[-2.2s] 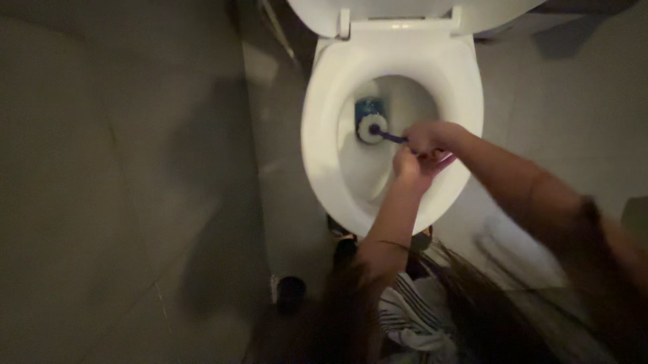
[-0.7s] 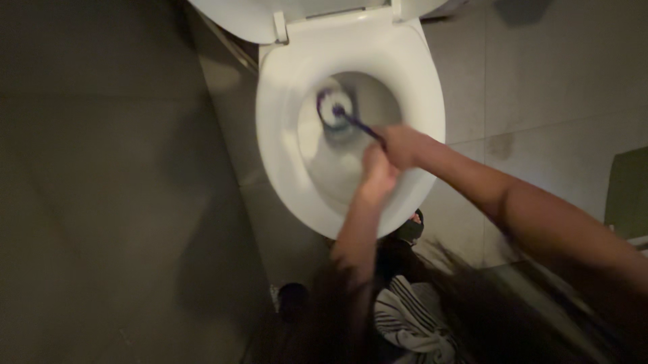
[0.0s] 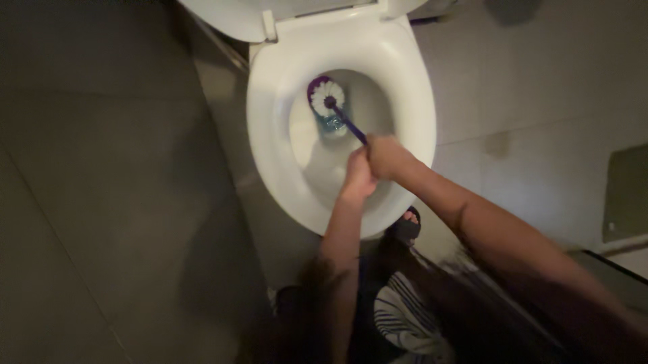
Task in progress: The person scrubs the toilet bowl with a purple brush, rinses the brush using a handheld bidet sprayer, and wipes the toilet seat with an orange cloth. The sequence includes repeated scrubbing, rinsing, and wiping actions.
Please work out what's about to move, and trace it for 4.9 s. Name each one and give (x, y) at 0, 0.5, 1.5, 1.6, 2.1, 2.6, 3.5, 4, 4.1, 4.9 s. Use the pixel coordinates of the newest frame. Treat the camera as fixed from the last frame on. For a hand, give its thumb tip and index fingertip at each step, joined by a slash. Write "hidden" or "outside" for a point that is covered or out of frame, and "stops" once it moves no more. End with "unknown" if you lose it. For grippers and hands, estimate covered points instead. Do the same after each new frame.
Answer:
purple toilet brush: (345, 120) (336, 122) (338, 136) (334, 140) (345, 166) (339, 163) (347, 138) (341, 121) (341, 126) (340, 119)
left hand: (369, 142)/(380, 140) (343, 146)/(353, 140) (344, 166)/(349, 172) (341, 164)/(345, 171) (356, 201)/(352, 204) (345, 184)/(336, 191) (369, 152)/(379, 155) (348, 142)/(360, 141) (349, 144)/(364, 144) (351, 124)/(354, 132)
right hand: (370, 160)/(370, 146) (352, 162)/(352, 154) (337, 178)/(336, 165) (333, 171)/(333, 163) (348, 199)/(343, 198) (339, 186)/(338, 191) (363, 171)/(364, 166) (355, 147)/(344, 127) (358, 160)/(354, 129) (346, 135)/(345, 137)

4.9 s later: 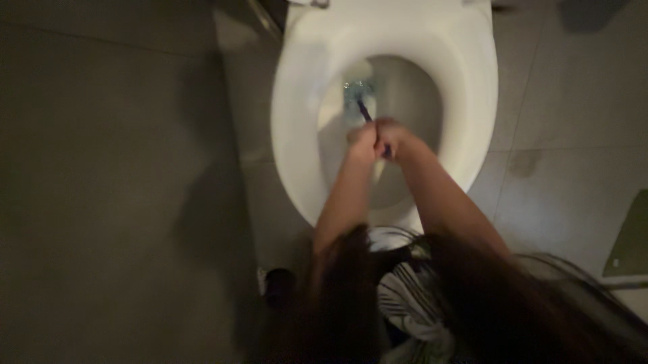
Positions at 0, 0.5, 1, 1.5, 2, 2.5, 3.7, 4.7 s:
purple toilet brush: (366, 114) (377, 129) (372, 114) (385, 122) (378, 121) (379, 128) (380, 123) (370, 124)
left hand: (376, 121)/(377, 130) (400, 139)/(414, 141) (382, 120)/(386, 129) (407, 142)/(405, 154) (389, 137)/(391, 146) (385, 156)/(385, 164) (387, 141)/(388, 148) (375, 144)/(374, 151)
right hand: (369, 133)/(368, 134) (393, 170)/(388, 140) (378, 134)/(375, 134) (402, 150)/(402, 155) (384, 140)/(386, 142) (389, 161)/(392, 160) (380, 152)/(380, 154) (373, 146)/(374, 151)

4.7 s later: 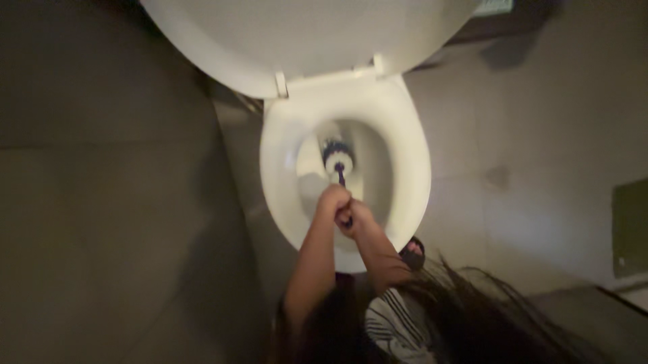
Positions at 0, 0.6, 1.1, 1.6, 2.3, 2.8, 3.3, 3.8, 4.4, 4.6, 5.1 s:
purple toilet brush: (342, 180) (343, 174) (330, 137) (339, 149) (336, 143) stops
left hand: (349, 196)/(349, 202) (349, 192)/(357, 195) (342, 138)/(353, 133) (348, 160)/(356, 159) (339, 154)/(348, 152) (345, 153)/(354, 151) (352, 160)/(365, 155) (347, 151)/(357, 146) (344, 164)/(354, 160) (342, 167)/(352, 164) (347, 163)/(357, 160)
right hand: (347, 199)/(347, 203) (352, 209)/(356, 200) (340, 144)/(343, 137) (343, 165)/(345, 159) (337, 157)/(340, 157) (345, 165)/(346, 157) (354, 167)/(356, 163) (347, 148)/(349, 147) (346, 168)/(347, 162) (342, 161)/(346, 159) (346, 163)/(348, 157)

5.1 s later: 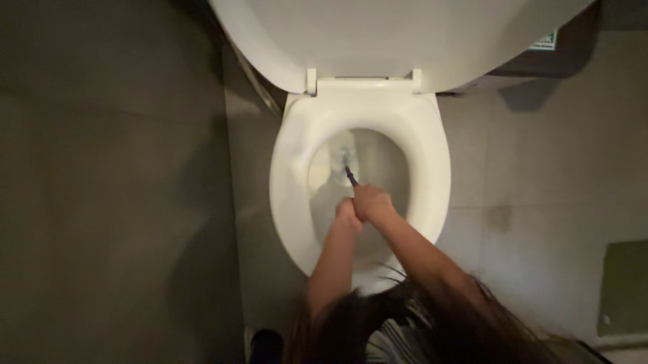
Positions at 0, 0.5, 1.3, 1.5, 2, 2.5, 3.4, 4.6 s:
purple toilet brush: (352, 179) (363, 200) (362, 225) (373, 225) (366, 183) (355, 172) (358, 175) (368, 213)
left hand: (354, 197)/(364, 196) (386, 221)/(389, 219) (375, 245)/(382, 252) (382, 252)/(386, 257) (367, 211)/(370, 219) (356, 190)/(356, 197) (355, 202)/(351, 206) (363, 249)/(358, 254)
right hand: (359, 205)/(361, 198) (386, 240)/(380, 222) (380, 276)/(377, 250) (375, 272)/(381, 253) (360, 238)/(371, 215) (356, 217)/(356, 200) (353, 223)/(358, 203) (350, 269)/(354, 257)

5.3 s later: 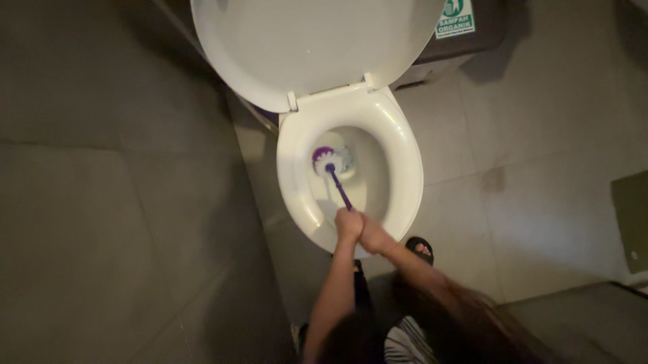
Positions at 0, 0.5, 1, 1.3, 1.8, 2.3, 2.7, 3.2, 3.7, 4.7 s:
purple toilet brush: (339, 187) (338, 183) (341, 180) (362, 197) (374, 185) (358, 184) (356, 181) (370, 159) (379, 158) (384, 147)
white toilet lid: (316, 38) (316, 38) (316, 38) (316, 38) (316, 38) (316, 38) (316, 38) outside outside outside
left hand: (355, 212)/(354, 216) (351, 207)/(356, 214) (363, 203)/(363, 206) (379, 215)/(385, 218) (392, 213)/(397, 214) (371, 204)/(379, 210) (368, 197)/(368, 204) (380, 168)/(382, 173) (392, 165)/(395, 174) (392, 167)/(397, 175)
right hand: (353, 235)/(356, 217) (355, 230)/(354, 205) (369, 224)/(363, 203) (381, 237)/(381, 219) (393, 216)/(391, 217) (372, 215)/(371, 219) (412, 36)/(408, 16) outside outside outside

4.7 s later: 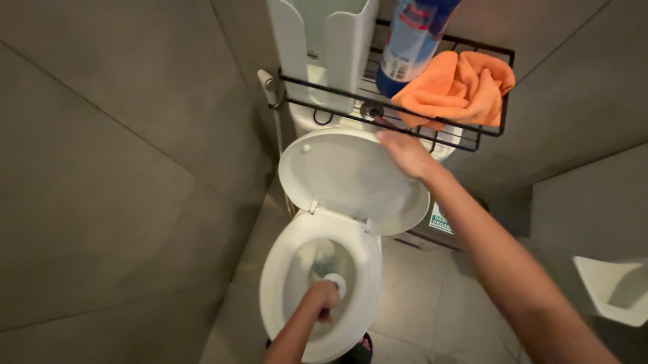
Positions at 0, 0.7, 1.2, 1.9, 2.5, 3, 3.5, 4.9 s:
purple toilet brush: (335, 286) (342, 255) (330, 254) (336, 250) (325, 271) (324, 266) (324, 268) (321, 290)
white toilet lid: (354, 180) (356, 179) (351, 185) (346, 200) (346, 202) (344, 202) (343, 206) (355, 192)
left hand: (332, 304)/(332, 312) (339, 242)/(340, 238) (326, 216)/(330, 206) (343, 215)/(335, 184) (344, 212)/(334, 173) (344, 211)/(332, 171) (343, 212)/(331, 173) (331, 243)/(326, 236)
right hand: (383, 137)/(381, 136) (370, 136)/(367, 132) (363, 148)/(364, 152) (356, 177)/(357, 177) (365, 163)/(368, 121) (372, 150)/(368, 113) (368, 153)/(367, 116) (371, 206)/(390, 167)

